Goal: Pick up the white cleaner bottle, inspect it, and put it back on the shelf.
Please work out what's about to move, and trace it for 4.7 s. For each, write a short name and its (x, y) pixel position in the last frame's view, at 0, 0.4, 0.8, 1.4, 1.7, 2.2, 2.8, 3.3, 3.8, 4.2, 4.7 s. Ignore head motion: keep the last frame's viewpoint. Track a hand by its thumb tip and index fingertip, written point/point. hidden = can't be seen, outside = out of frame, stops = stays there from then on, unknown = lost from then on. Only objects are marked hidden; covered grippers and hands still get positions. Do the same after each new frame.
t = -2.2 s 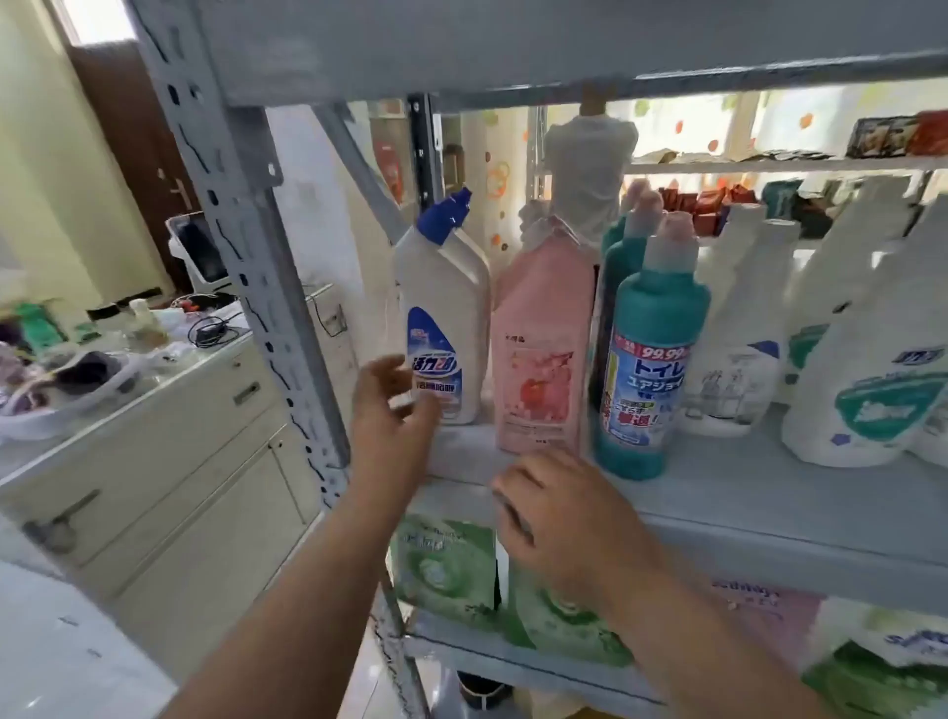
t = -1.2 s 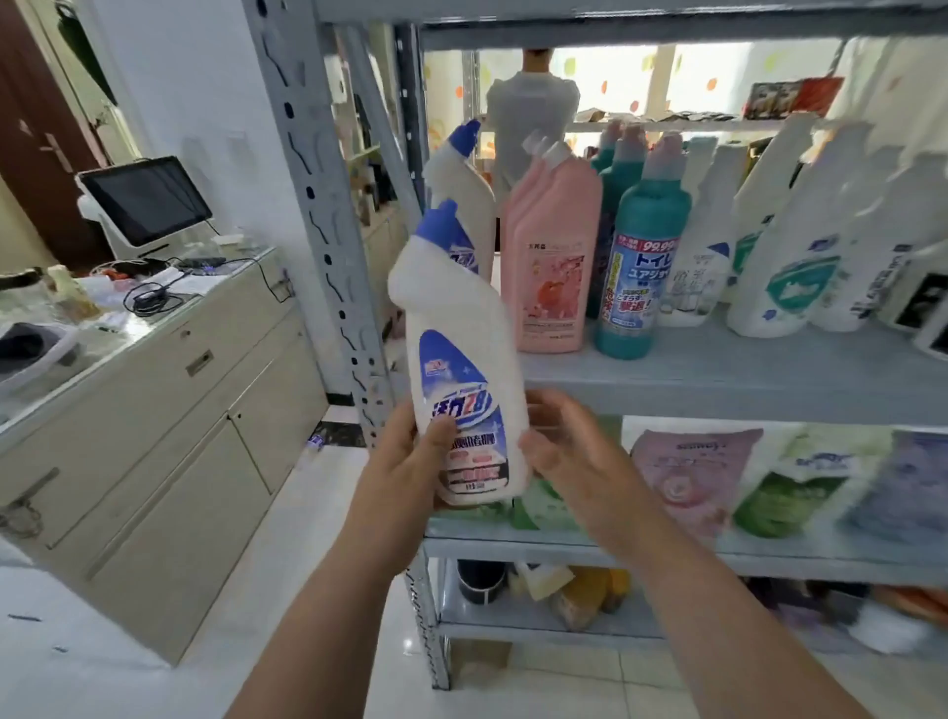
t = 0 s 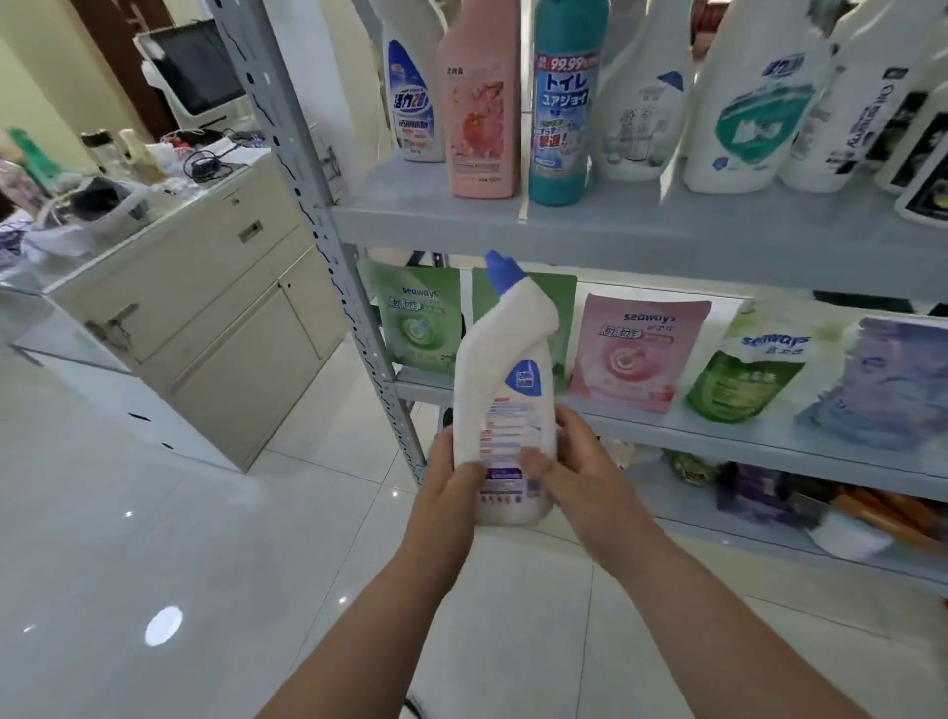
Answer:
white cleaner bottle with blue cap: (504, 400) (541, 455) (488, 422) (377, 416) (304, 430) (303, 311) (433, 86) (465, 103) (460, 97) (419, 98) (382, 86)
white cleaner bottle with blue cap: (413, 77) (413, 77) (413, 77) (413, 77) (413, 77) (413, 77) (413, 77) (414, 62) (380, 100) (345, 151) (366, 239)
left hand: (490, 469)/(499, 423) (517, 482)/(566, 505) (481, 461)/(484, 442) (378, 457)/(368, 404) (313, 475)/(312, 413) (250, 278)/(279, 275) (394, 73)/(381, 56) (440, 86)/(400, 72) (390, 150)/(351, 106) (350, 201)/(317, 158) (362, 277)/(349, 237)
right hand: (513, 445)/(523, 408) (543, 455)/(540, 431) (490, 417)/(512, 371) (392, 331)/(396, 365) (312, 342)/(319, 377) (290, 339)/(311, 305) (409, 98)/(450, 42) (450, 116)/(480, 61) (436, 121)/(476, 66) (380, 124)/(430, 55) (345, 62)/outside

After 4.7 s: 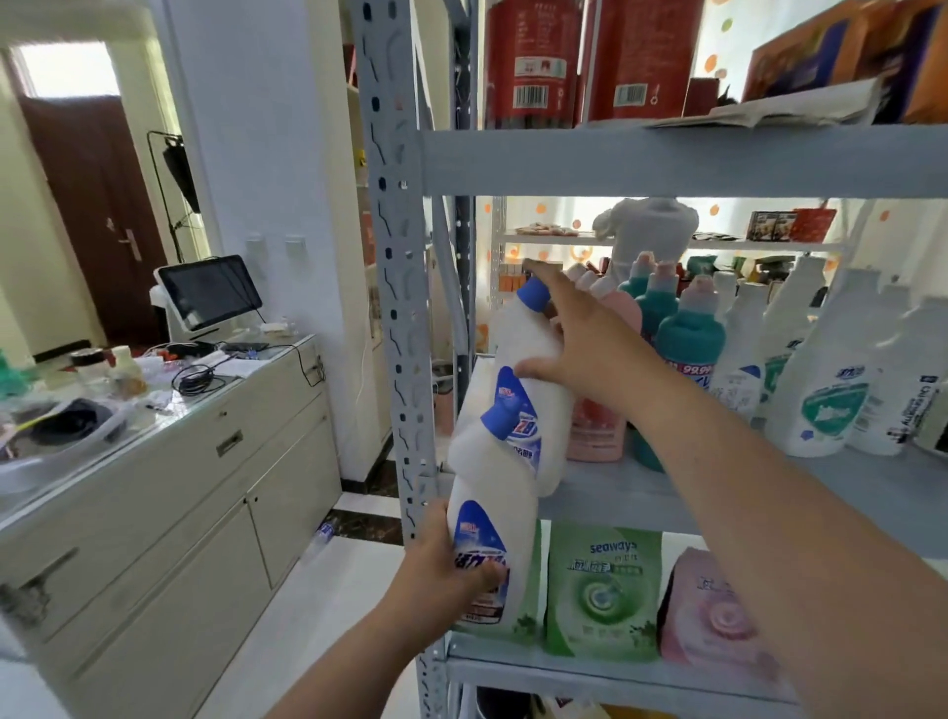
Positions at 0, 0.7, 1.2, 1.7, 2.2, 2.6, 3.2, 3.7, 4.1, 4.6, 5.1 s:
white cleaner bottle with blue cap: (533, 383) (504, 349) (507, 345) (510, 353) stops
white cleaner bottle with blue cap: (492, 519) (497, 495) (497, 497) (489, 529) (554, 705) outside outside outside outside outside outside
left hand: (507, 575)/(475, 518) (509, 547)/(482, 503) (506, 547)/(481, 500) (483, 579)/(476, 537) outside/(509, 665) outside outside outside outside outside outside
right hand: (513, 369)/(529, 257) (510, 321)/(485, 278) (510, 314)/(489, 263) (522, 453)/(528, 430) outside outside outside outside outside (631, 718)/outside (493, 710)/outside

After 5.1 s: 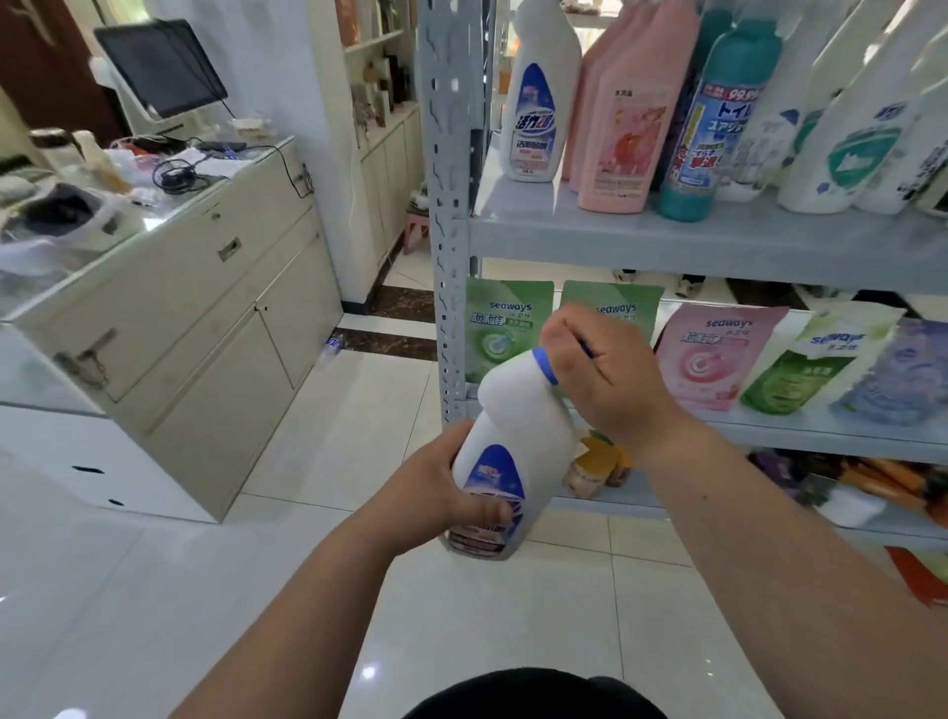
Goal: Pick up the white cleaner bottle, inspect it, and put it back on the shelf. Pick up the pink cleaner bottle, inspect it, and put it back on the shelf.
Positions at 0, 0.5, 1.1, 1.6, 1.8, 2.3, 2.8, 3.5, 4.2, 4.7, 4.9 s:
white cleaner bottle with blue cap: (512, 452) (520, 314) (557, 77) (540, 97) (539, 97) (535, 112) stops
pink cleaner bottle: (630, 111) (630, 111) (630, 111) (630, 111) (630, 116) (625, 131) (623, 205) (644, 379) (790, 491) (781, 472) (780, 479)
left hand: (519, 512)/(503, 438) (521, 345)/(502, 315) (604, 154)/(524, 67) (579, 148)/(507, 81) (577, 150)/(505, 82) (570, 206)/(560, 214) (598, 251)/(593, 199) (682, 474)/(658, 397) (899, 505)/(927, 547) (830, 485)/(866, 510) (823, 488)/(862, 507)
right hand: (551, 321)/(552, 359) (541, 344)/(551, 293) (600, 117)/(608, 68) (645, 25)/outside (645, 26)/outside (622, 106)/(659, 64) (620, 213)/(638, 181) (691, 393)/(658, 370) (903, 459)/(831, 476) (898, 458)/(886, 440) (899, 463)/(891, 421)

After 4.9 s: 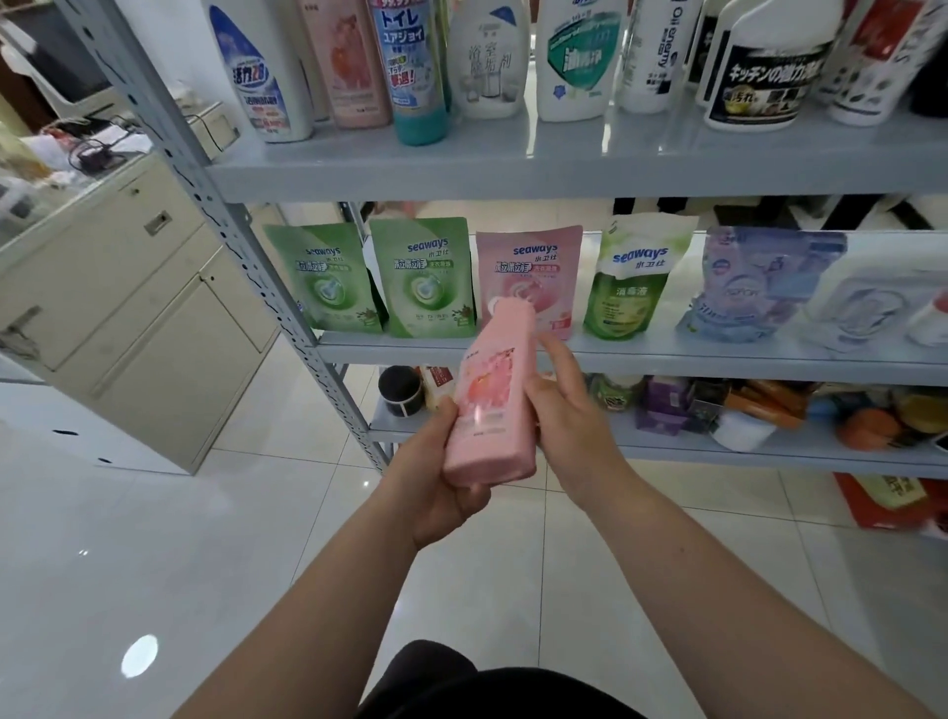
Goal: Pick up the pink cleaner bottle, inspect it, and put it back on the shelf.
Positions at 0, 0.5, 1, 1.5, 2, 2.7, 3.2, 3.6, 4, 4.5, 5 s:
pink cleaner bottle: (495, 394) (445, 376) (318, 330) (186, 302) (241, 241) (387, 39) (483, 3) (482, 16) (484, 18) (483, 37) (483, 37)
pink cleaner bottle: (345, 56) (345, 56) (345, 56) (345, 56) (345, 56) (345, 56) (364, 30) (372, 55) (358, 60) (348, 101) (396, 291)
left hand: (456, 395)/(497, 411) (439, 388)/(445, 378) (366, 389)/(349, 352) (264, 356)/(270, 322) (260, 318)/(253, 249) (390, 163)/(390, 106) (367, 22)/outside (348, 7)/outside (351, 42)/outside (307, 134)/(282, 74) (327, 362)/(308, 277)
right hand: (523, 366)/(528, 327) (449, 383)/(445, 364) (368, 222)/(373, 265) (217, 161)/(243, 183) (263, 203)/(297, 216) (378, 102)/(446, 54) (448, 61)/outside (440, 76)/(518, 3) (448, 120)/(530, 37) (386, 179)/(417, 163) (308, 306)/(345, 280)

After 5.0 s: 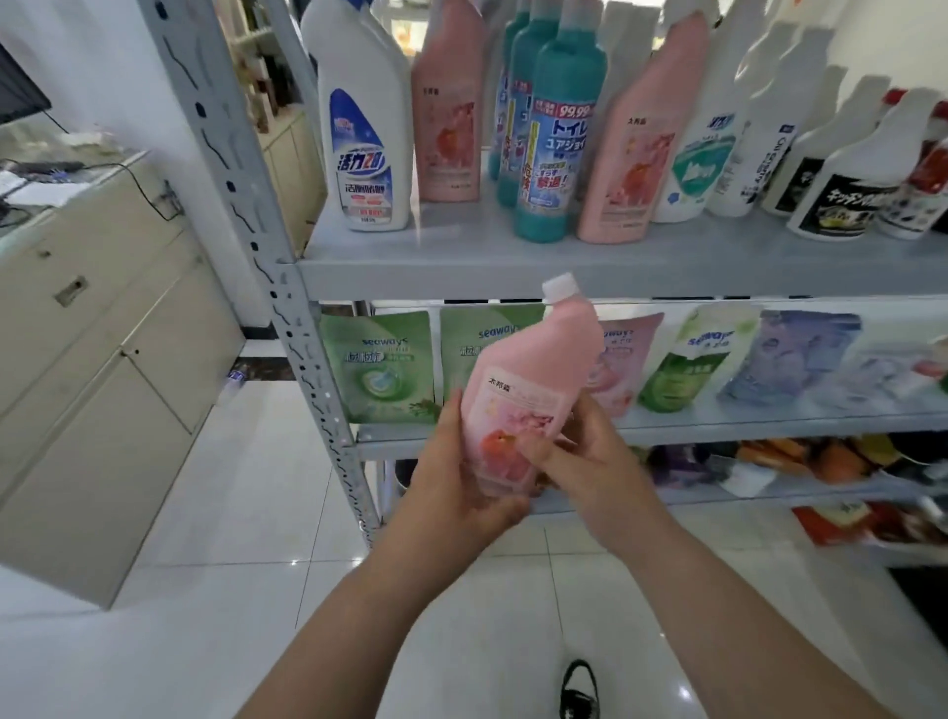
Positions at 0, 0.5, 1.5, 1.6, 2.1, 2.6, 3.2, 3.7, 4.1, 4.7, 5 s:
pink cleaner bottle: (526, 393) (553, 440) (684, 513) (683, 511) (632, 508) (564, 477) (494, 411) (483, 334) (557, 195) (554, 144) (553, 145)
left hand: (525, 502)/(484, 398) (576, 508)/(563, 470) (700, 550)/(722, 552) (704, 548)/(708, 542) (702, 567)/(654, 534) (602, 553)/(557, 498) (488, 495)/(465, 418) (443, 411)/(451, 358) (481, 191)/(459, 136) (472, 61)/outside (484, 56)/outside
right hand: (511, 439)/(530, 400) (571, 467)/(566, 426) (731, 494)/(713, 477) (749, 515)/(709, 465) (665, 514)/(640, 487) (601, 307)/(615, 357) (487, 392)/(483, 373) (486, 333)/(483, 318) (563, 186)/(570, 173) (569, 130)/(567, 121) (564, 145)/(566, 124)

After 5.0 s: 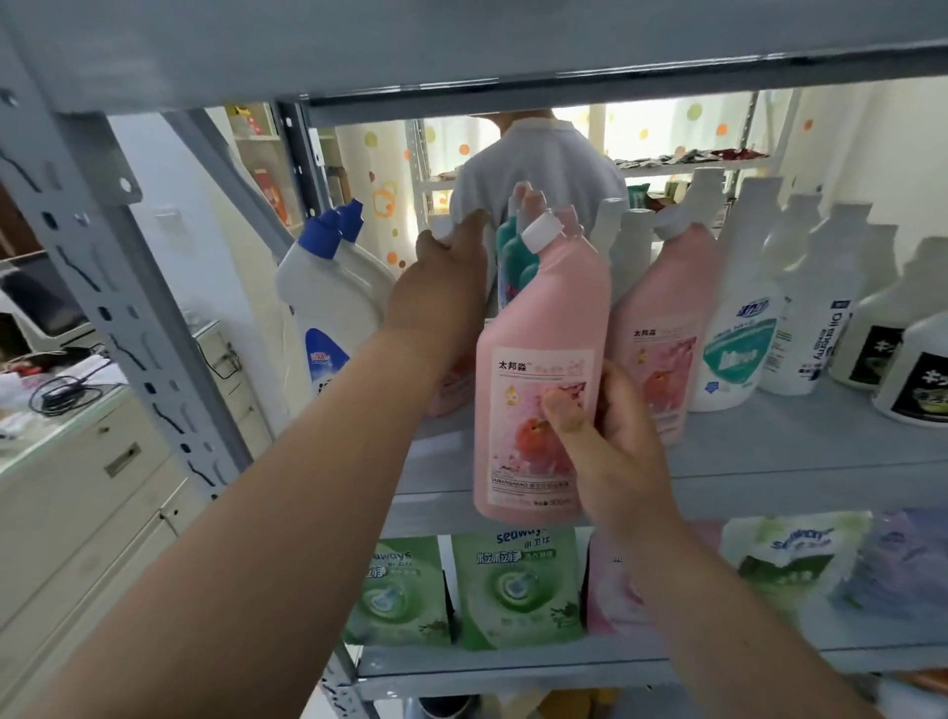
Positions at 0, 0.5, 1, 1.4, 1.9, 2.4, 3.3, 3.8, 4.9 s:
pink cleaner bottle: (542, 378) (506, 395) (447, 364) (432, 361) (453, 336) (443, 314) (448, 326) stops
pink cleaner bottle: (449, 334) (387, 386) (337, 389) (347, 383) (347, 379) (353, 377) (411, 560) outside outside
left hand: (465, 280)/(479, 210) (377, 333)/(420, 263) (324, 375)/(272, 252) (334, 418)/(309, 379) (329, 409)/(320, 380) (337, 410)/(324, 388) (329, 574)/(362, 589) outside outside
right hand: (549, 395)/(551, 368) (493, 418)/(516, 392) (434, 379)/(464, 349) (440, 380)/(413, 256) (468, 319)/(436, 263) (441, 306)/(436, 259) (393, 625)/(418, 555) outside outside

